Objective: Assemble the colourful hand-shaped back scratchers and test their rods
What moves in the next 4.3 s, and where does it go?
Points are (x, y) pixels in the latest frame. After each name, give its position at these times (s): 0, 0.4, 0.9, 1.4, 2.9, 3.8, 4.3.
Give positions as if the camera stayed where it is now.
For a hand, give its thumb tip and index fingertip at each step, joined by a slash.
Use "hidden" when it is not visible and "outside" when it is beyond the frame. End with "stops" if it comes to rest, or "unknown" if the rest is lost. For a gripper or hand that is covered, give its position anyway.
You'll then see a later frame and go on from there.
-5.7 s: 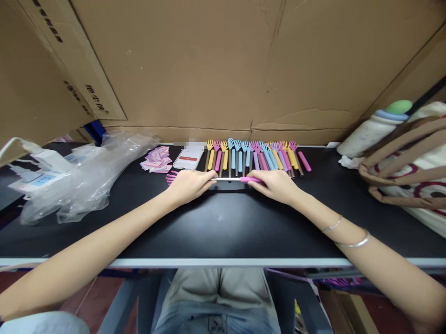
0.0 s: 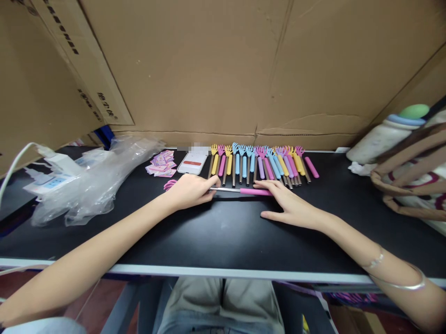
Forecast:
left hand: (211, 190)/(214, 185) (214, 189)/(220, 185) (216, 189)/(222, 185) (215, 188)/(221, 184) (217, 185)/(220, 182) (220, 187)/(223, 183) (218, 186)/(223, 179)
right hand: (262, 213)/(254, 185) (261, 213)/(254, 184) (262, 213)/(253, 187) (263, 213)/(253, 187) (251, 188)/(249, 187) (250, 191)/(248, 193) (254, 189)/(251, 184)

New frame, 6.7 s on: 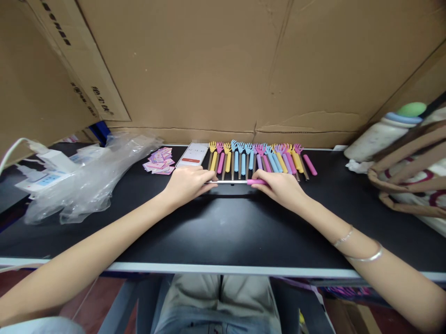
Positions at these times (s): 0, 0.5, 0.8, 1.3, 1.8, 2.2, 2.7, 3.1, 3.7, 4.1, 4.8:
left hand: (217, 184)/(210, 181) (217, 184)/(211, 182) (212, 177)/(207, 175) (214, 181)/(207, 180) (210, 182)/(210, 177) (204, 176)/(201, 174) (206, 176)/(205, 173) (207, 176)/(207, 173) (204, 178)/(204, 175) (205, 179)/(207, 176) (208, 181)/(206, 178)
right hand: (251, 185)/(255, 183) (251, 184)/(251, 186) (255, 183)/(261, 178) (253, 183)/(258, 185) (255, 185)/(258, 181) (259, 180)/(263, 176) (258, 178)/(257, 179) (258, 179)/(258, 184) (261, 181)/(267, 179) (257, 182)/(257, 187) (256, 185)/(261, 182)

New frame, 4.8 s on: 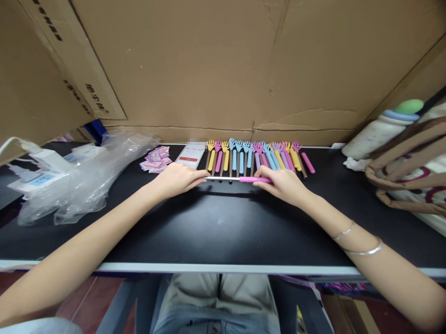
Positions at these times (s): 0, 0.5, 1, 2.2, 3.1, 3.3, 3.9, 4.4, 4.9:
left hand: (206, 180)/(203, 177) (206, 181)/(205, 178) (206, 182)/(204, 179) (207, 183)/(208, 181) stops
right hand: (254, 183)/(259, 180) (255, 178)/(256, 182) (253, 187)/(256, 183) (253, 185)/(256, 185) (254, 189)/(259, 188) (253, 189)/(256, 188) stops

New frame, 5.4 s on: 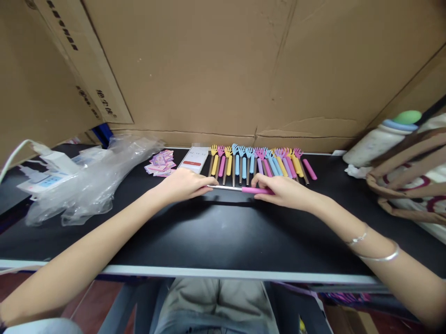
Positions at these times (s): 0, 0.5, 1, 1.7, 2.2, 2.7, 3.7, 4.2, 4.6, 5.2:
left hand: (211, 187)/(212, 183) (212, 189)/(214, 186) (212, 191)/(218, 188) (213, 190)/(218, 187) (213, 191)/(219, 188) (215, 192)/(220, 188) (214, 191)/(219, 187) (214, 189)/(219, 185) (213, 190)/(209, 188) (214, 190)/(209, 188)

